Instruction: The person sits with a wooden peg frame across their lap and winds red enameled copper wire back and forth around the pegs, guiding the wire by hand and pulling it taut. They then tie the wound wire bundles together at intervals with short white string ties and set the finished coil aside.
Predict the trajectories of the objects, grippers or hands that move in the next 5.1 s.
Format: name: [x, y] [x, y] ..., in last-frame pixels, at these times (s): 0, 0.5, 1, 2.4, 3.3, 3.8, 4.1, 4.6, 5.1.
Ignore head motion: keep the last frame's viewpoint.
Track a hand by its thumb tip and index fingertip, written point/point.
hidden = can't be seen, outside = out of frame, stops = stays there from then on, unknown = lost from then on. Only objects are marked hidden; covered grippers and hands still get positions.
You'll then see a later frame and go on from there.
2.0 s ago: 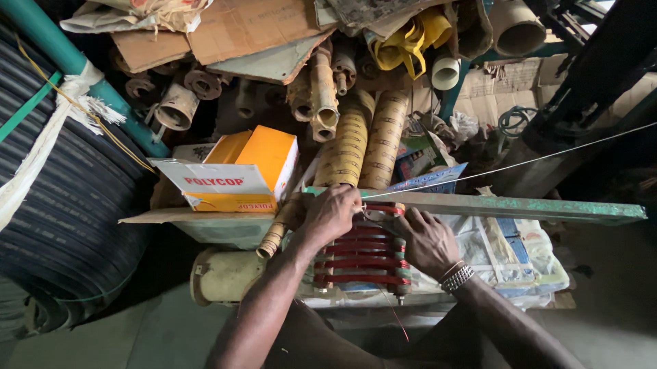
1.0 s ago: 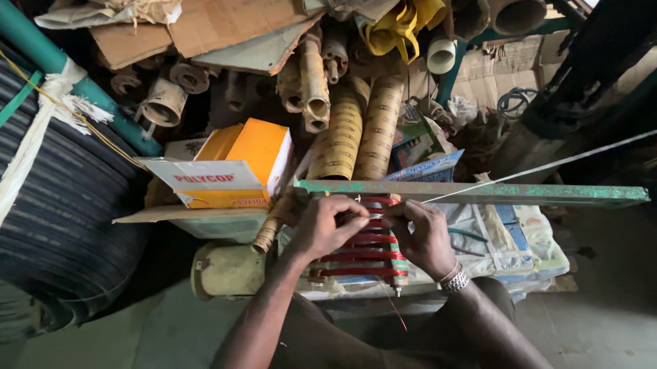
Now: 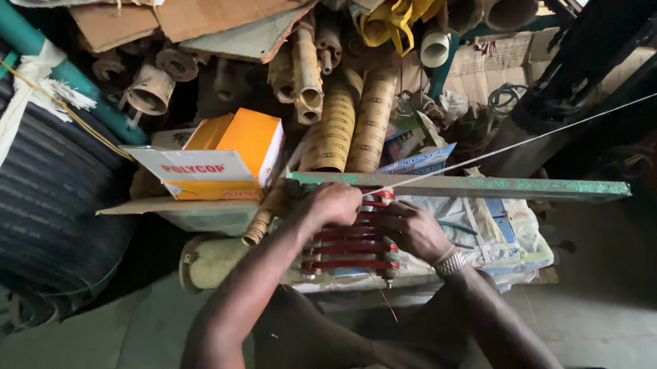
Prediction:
long white string: [508, 148] [506, 146] [491, 147] [499, 163] [493, 155] [494, 161] [498, 167] [498, 162] [493, 162]
left hand: [345, 212]/[350, 212] [346, 212]/[346, 208] [348, 217]/[348, 221] [350, 216]/[351, 209] [342, 220]/[339, 214] [343, 224]/[337, 219] [350, 213]/[346, 213] stops
right hand: [384, 233]/[374, 222] [367, 223]/[356, 216] [366, 202]/[363, 196] [368, 214]/[366, 210] [355, 228]/[343, 198] [366, 219]/[364, 208] [368, 218]/[365, 209] [361, 217]/[357, 205] [359, 219]/[349, 202]

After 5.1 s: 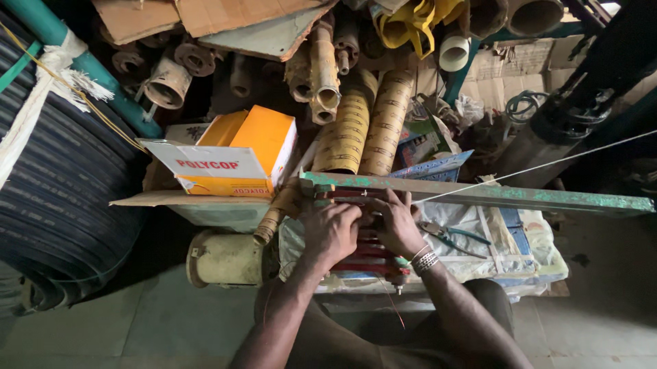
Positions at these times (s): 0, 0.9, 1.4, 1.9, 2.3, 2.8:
green-handled cutting pliers: [455, 238] [455, 238] [455, 238] [450, 235] [447, 230] [406, 221]
long white string: [518, 172] [510, 159] [506, 156] [515, 153] [513, 150] [522, 151]
left hand: [357, 222]/[357, 218] [363, 223]/[361, 218] [360, 222]/[362, 212] [365, 217]/[362, 217] [369, 216]/[354, 219] [355, 212]/[358, 215]
right hand: [374, 224]/[365, 207] [382, 225]/[379, 215] [413, 223]/[422, 221] [463, 248]/[452, 235] [450, 250]/[442, 228] [411, 241]/[396, 214]

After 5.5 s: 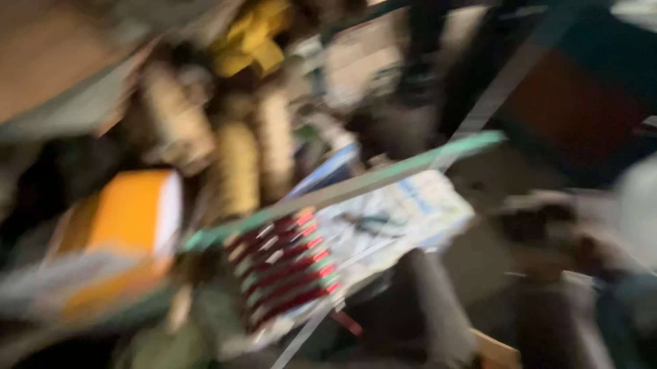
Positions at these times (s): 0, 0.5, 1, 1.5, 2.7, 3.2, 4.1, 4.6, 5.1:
long white string: [436, 169] outside [312, 326] [394, 272] [369, 285] [456, 212] [448, 205] stops
left hand: [246, 356]/[238, 341] outside [289, 347]/[283, 335] [280, 323]/[276, 320] [277, 270]/[280, 264] [278, 288]/[284, 282] [267, 282]/[265, 280] [282, 280]/[277, 281] [279, 281]/[273, 281]
right hand: [520, 212]/[527, 156] [362, 367]/[327, 314] [330, 308]/[325, 303] [327, 290]/[319, 272] [309, 280]/[291, 279] [287, 254]/[282, 249] [299, 293]/[289, 275] [289, 265]/[281, 258] [291, 289]/[271, 266]

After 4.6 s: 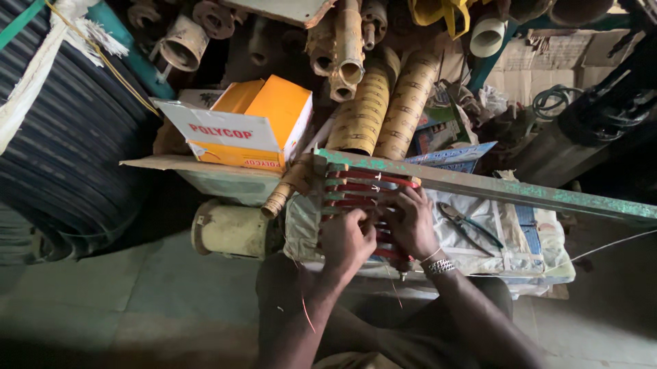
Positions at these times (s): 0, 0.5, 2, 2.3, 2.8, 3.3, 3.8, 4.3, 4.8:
long white string: [585, 253] [590, 249] [505, 271] [507, 273] [509, 274] [513, 274] stops
right hand: [383, 215]/[380, 204] [373, 235]/[368, 206] [376, 226]/[376, 210] [386, 217]/[382, 207] [384, 222]/[380, 211] [388, 213]/[385, 204] [378, 225]/[377, 209] [379, 224]/[377, 205] [390, 221]/[391, 211]

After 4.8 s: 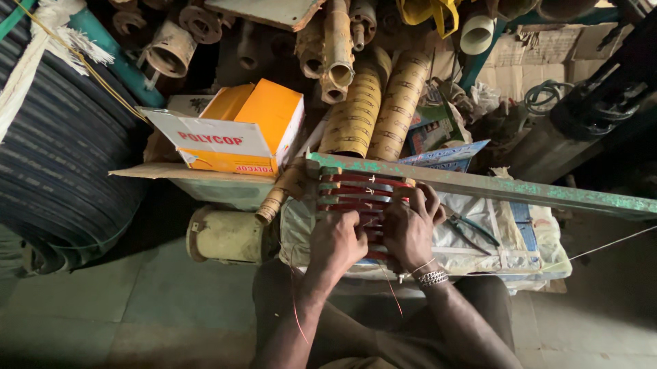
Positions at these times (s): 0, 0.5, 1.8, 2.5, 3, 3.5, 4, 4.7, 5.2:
green-handled cutting pliers: [467, 230] [459, 224] [402, 220] [449, 220] [461, 233] stops
long white string: [513, 273] [474, 276] [507, 278] [480, 276] [518, 275] [525, 278] [507, 279] [515, 277] [518, 275]
left hand: [361, 228]/[355, 223] [370, 221]/[378, 217] [360, 215]/[360, 216] [353, 203]/[358, 197] [380, 228]/[382, 215] [373, 230]/[370, 231] [360, 233]/[359, 228] [359, 243]/[358, 241] [354, 242]/[353, 233]
right hand: [386, 224]/[386, 213] [466, 242]/[471, 231] [414, 234]/[406, 210] [459, 234]/[466, 226] [387, 243]/[388, 232] [428, 232]/[429, 218] [382, 257]/[363, 248] [382, 231]/[381, 223] [380, 253]/[364, 241]

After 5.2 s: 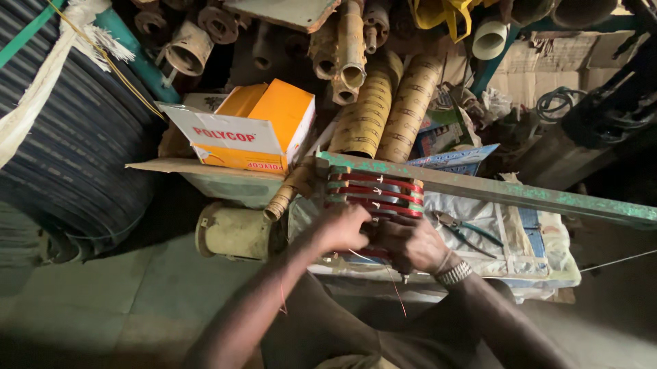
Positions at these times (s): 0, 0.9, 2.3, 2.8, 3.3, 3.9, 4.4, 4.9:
green-handled cutting pliers: [467, 232] [467, 232] [467, 232] [467, 232] [467, 232] [452, 223] [465, 225] [416, 232]
long white string: [524, 278] [519, 278] [512, 278] [514, 277] [527, 249] [530, 243] [558, 249] [584, 228]
right hand: [386, 251]/[370, 239] [381, 236]/[379, 226] [382, 234]/[381, 227] [374, 243]/[373, 228] [375, 241]/[375, 224] [446, 223]/[462, 213] [474, 242]/[474, 236] [447, 253]/[429, 224]

